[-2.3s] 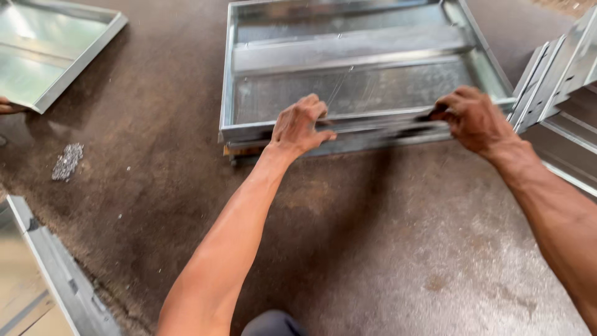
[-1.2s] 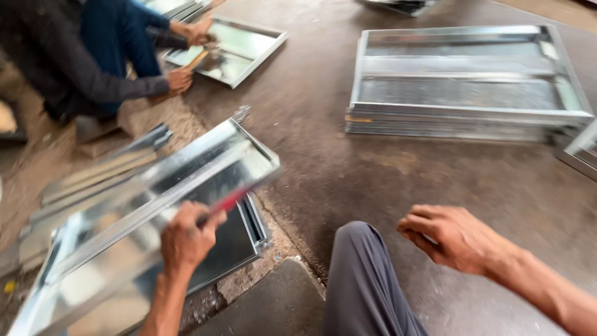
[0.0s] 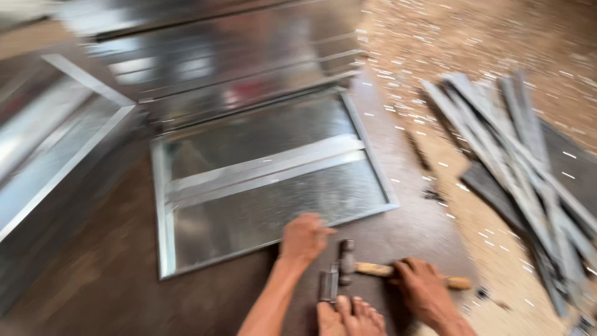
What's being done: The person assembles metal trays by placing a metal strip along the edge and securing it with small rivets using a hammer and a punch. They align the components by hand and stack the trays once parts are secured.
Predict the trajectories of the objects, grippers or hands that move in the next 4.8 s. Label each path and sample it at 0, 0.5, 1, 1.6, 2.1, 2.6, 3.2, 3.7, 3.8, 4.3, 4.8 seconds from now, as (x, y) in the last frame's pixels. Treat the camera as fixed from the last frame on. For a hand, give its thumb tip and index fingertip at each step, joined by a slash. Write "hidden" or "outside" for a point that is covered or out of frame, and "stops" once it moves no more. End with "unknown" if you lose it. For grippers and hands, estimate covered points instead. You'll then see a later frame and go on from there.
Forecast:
galvanized metal tray with center rib: (269, 177) (279, 159) stops
long flat metal strip: hidden (545, 202) (531, 236) (242, 279) (300, 250) (301, 254) (280, 254) (286, 253) (288, 252) (291, 249) (297, 245)
left hand: (328, 227)/(321, 229) (340, 254)/(339, 249) (357, 239)/(341, 217) (185, 291)/(200, 294) (234, 278)/(233, 287) (197, 303)/(189, 283) (184, 294)/(177, 281) (191, 293)/(182, 279) (191, 293)/(183, 280) (202, 283)/(194, 278) (192, 265)/(188, 264)
right hand: (393, 282)/(393, 260) (533, 195)/(549, 190) (540, 241)/(534, 230) (436, 194)/(441, 189) (448, 196)/(455, 201) (217, 275)/(196, 260) (229, 284)/(217, 268) (232, 284)/(220, 268) (231, 284)/(220, 268) (244, 286)/(230, 271) (445, 182)/(449, 176)

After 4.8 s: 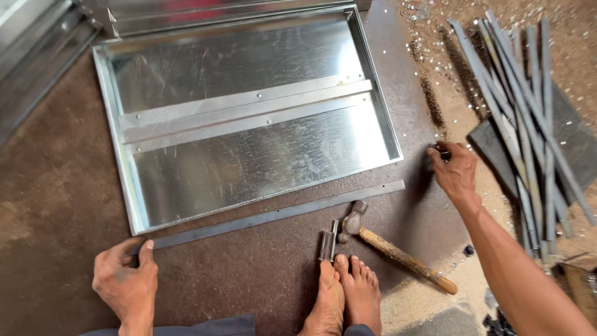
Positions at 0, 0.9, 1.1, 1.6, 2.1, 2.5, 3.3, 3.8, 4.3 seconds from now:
long flat metal strip: (275, 216) (270, 212) (273, 214) (268, 220) (271, 221) (276, 215) (277, 216) (280, 213) (275, 200)
left hand: (148, 246)/(142, 244) (147, 243)/(118, 246) (148, 248)/(120, 252) (147, 254)/(120, 261) (145, 254)/(116, 259) (149, 254)/(122, 261) (148, 257)/(121, 264) (149, 256)/(122, 263) (139, 250)/(112, 229)
right hand: (436, 150)/(439, 142) (376, 178)/(376, 170) (370, 183)/(374, 178) (364, 167)/(367, 163) (397, 184)/(400, 177) (400, 176)/(402, 169) (398, 176)/(400, 171) (401, 174)/(403, 171) (398, 168)/(399, 161)

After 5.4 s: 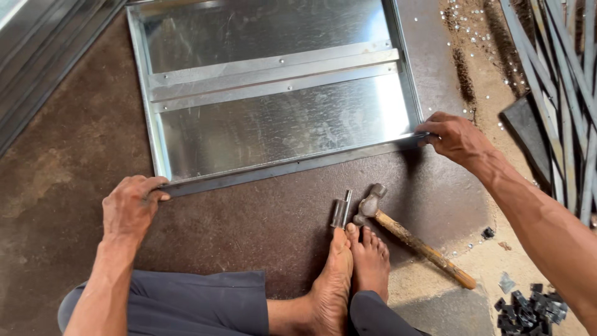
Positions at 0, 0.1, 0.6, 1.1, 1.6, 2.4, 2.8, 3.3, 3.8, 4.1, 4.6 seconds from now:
galvanized metal tray with center rib: (277, 79) (276, 80) (280, 75) (289, 76) stops
long flat metal strip: (294, 167) (294, 166) (295, 162) (304, 160) stops
wooden-handled ball-peen hammer: (410, 241) (410, 241) (410, 241) (410, 241) (424, 234) (445, 215) (460, 202) (461, 169) outside (565, 192) (462, 211)
thin steel punch: (346, 208) (346, 208) (346, 208) (346, 208) (346, 208) (341, 214) (398, 103) (420, 111) (434, 116) (435, 125) (435, 109)
left hand: (165, 193)/(164, 179) (165, 194)/(162, 184) (157, 191)/(162, 178) (169, 199)/(164, 178) (331, 201)/(346, 199) (334, 202)/(341, 201) (406, 107)/(405, 100) (417, 118)/(422, 107) (418, 122)/(428, 117) (409, 128)/(426, 124) (421, 116)/(428, 111)
right hand: (425, 136)/(414, 133) (425, 136)/(412, 133) (429, 136)/(414, 127) (434, 145)/(426, 135) (440, 270)/(454, 261) (456, 258)/(449, 269) (462, 244)/(454, 257) (466, 214)/(462, 233) (543, 226)/(523, 238) (527, 232)/(515, 243) (473, 258)/(466, 268)

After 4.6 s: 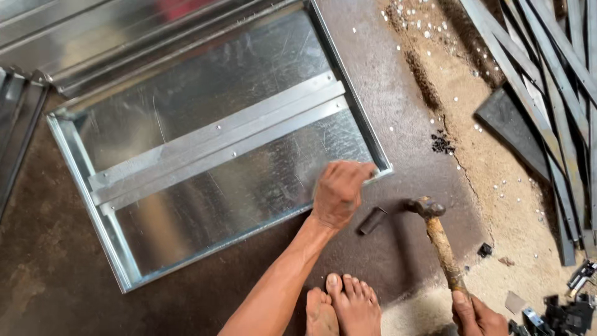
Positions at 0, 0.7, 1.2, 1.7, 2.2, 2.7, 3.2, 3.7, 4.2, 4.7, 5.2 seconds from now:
wooden-handled ball-peen hammer: (441, 247) (436, 256) (455, 245) (471, 216) (579, 263) (413, 266) (371, 288) (337, 268) (243, 262) (190, 243) (182, 239)
thin steel punch: (374, 173) (426, 231) (426, 231) (426, 231) (426, 231) (426, 231) (352, 288) (47, 303) (69, 281) (76, 277) (55, 300)
thick cylindrical steel rivet setter: (371, 221) (376, 199) (376, 184) (372, 173) (368, 167) (332, 180) (315, 237) (299, 288) stops
left hand: (365, 176)/(371, 170) (363, 215)/(383, 196) (358, 185)/(374, 173) (354, 178)/(379, 166) (351, 173)/(365, 158) (335, 195)/(330, 187) (320, 278)/(330, 293) (90, 278)/(68, 271) (104, 266)/(93, 272) (105, 265)/(95, 275) (60, 279)/(62, 277)
right hand: (459, 297)/(454, 306) (452, 301)/(464, 296) (326, 300)/(335, 283) (350, 280)/(359, 265) (361, 278)/(368, 264) (329, 283)/(335, 270) (381, 282)/(369, 270) (322, 273)/(308, 243) (274, 270)/(260, 236) (214, 265)/(230, 253) (206, 269)/(224, 249)

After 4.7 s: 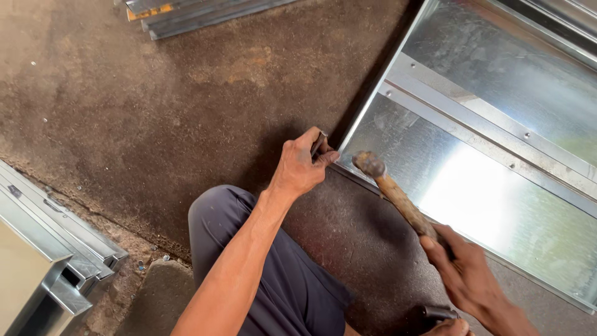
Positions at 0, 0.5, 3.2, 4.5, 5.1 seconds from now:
wooden-handled ball-peen hammer: (399, 201) (412, 192) (507, 259) (472, 210) (535, 335)
thin steel punch: (318, 142) (288, 140) (330, 276) stops
thick cylindrical steel rivet setter: (439, 313) (439, 313) (359, 148) (340, 168) (393, 201)
left hand: (337, 154)/(321, 152) (306, 131)/(297, 128) (346, 156)/(359, 136) (339, 156)/(345, 134) (363, 207)/(374, 188)
right hand: (428, 243)/(422, 239) (434, 245)/(430, 235) (495, 301)/(487, 302) (465, 238)/(457, 241) (476, 306)/(491, 301)

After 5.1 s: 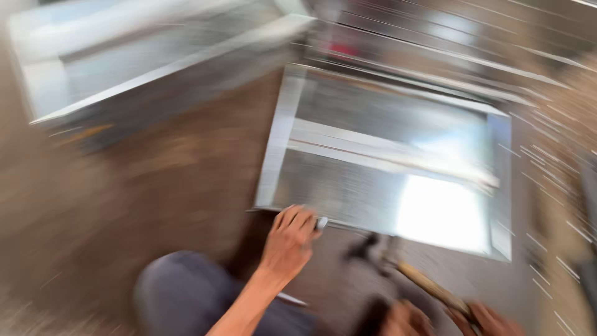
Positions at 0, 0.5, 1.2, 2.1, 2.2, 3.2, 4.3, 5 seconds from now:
galvanized metal tray with center rib: (387, 159) (402, 164) (441, 116) (451, 116) (461, 155) (417, 161) stops
long flat metal strip: hidden hidden (501, 89) (502, 105) (489, 169) (406, 240) stops
wooden-handled ball-peen hammer: (424, 283) (537, 332) (537, 332) (537, 332) (537, 332) (442, 308) outside (467, 319)
thin steel punch: (291, 300) (291, 300) (291, 300) (291, 300) (291, 300) (308, 277) (416, 236) (400, 260)
thick cylindrical steel rivet setter: (319, 223) (341, 319) stops
small dark rivet: hidden hidden (538, 100) (525, 107) hidden hidden hidden hidden
left hand: (309, 239)/(312, 222) (367, 250)/(365, 231) (490, 101)/(482, 70) (494, 117)/(490, 86) (477, 173)/(478, 149) (303, 285)/(308, 274) (391, 238)/(409, 237) (382, 284)/(385, 262)
right hand: (436, 304)/(447, 295) (536, 264)/(542, 259) (543, 112)/(545, 102) (528, 120)/(526, 110) (508, 180)/(494, 163) outside/(477, 333) outside outside

